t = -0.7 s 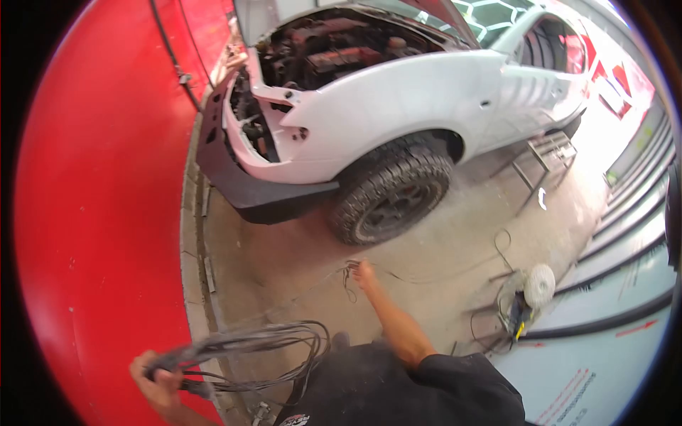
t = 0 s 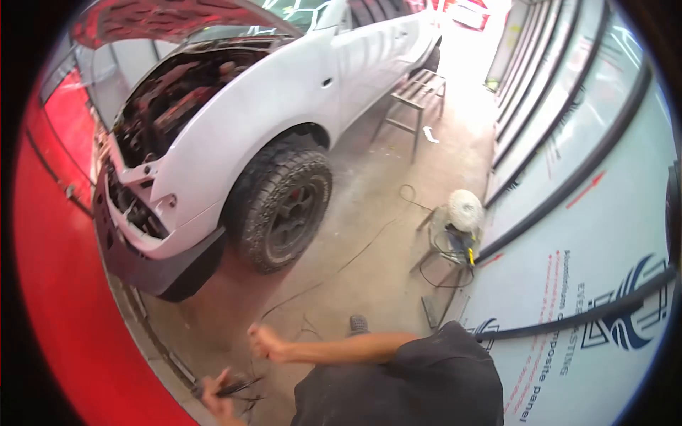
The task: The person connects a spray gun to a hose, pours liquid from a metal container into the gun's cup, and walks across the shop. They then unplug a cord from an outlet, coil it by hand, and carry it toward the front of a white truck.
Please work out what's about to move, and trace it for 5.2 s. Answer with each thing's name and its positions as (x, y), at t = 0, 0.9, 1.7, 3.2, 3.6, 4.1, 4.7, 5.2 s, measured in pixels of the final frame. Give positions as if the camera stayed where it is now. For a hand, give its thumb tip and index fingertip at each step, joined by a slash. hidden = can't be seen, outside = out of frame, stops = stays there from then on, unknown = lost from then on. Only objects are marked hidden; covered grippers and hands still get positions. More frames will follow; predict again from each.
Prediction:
black extension cord with white socket: (237, 392) (331, 301) (420, 112) (487, 96) (509, 83) (505, 91) (504, 123) (492, 141)
left hand: (210, 378)/(219, 383) (304, 255)/(319, 271) (398, 80)/(396, 94) (489, 82)/(488, 84) (510, 68)/(509, 69) (505, 69)/(504, 68) (502, 130)/(500, 128) (505, 143)/(499, 148)
right hand: (250, 326)/(248, 332) (338, 260)/(334, 267) (427, 213)/(419, 217) (469, 97)/(470, 97) (501, 147)/(493, 148) (491, 196)/(495, 194) (506, 134)/(505, 135) (488, 118)/(487, 120)

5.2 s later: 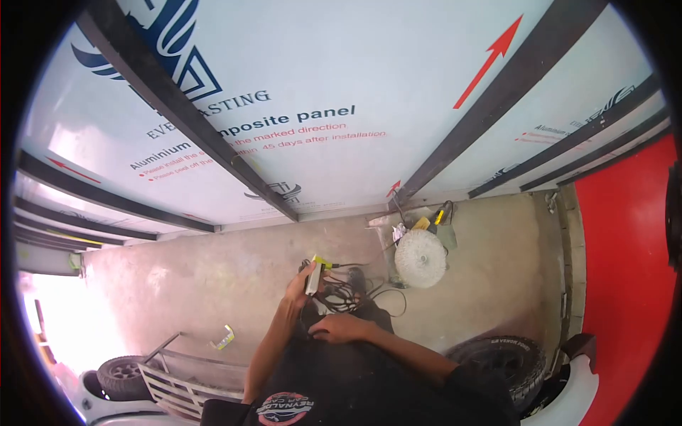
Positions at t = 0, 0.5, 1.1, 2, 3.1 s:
black extension cord with white socket: (335, 293) (321, 281) (318, 282) (291, 305) (191, 354)
polisher cord with yellow-green plug: (322, 262) (336, 271) (331, 262) (458, 236) hidden
left hand: (312, 262)/(325, 269) (328, 277)/(328, 280) (336, 280)/(328, 282) (265, 298)/(274, 297) (177, 355)/(182, 351)
right hand: (316, 337)/(311, 334) (354, 272)/(352, 262) (337, 256)/(337, 252) (447, 237)/(447, 240) (219, 261)/(224, 259)

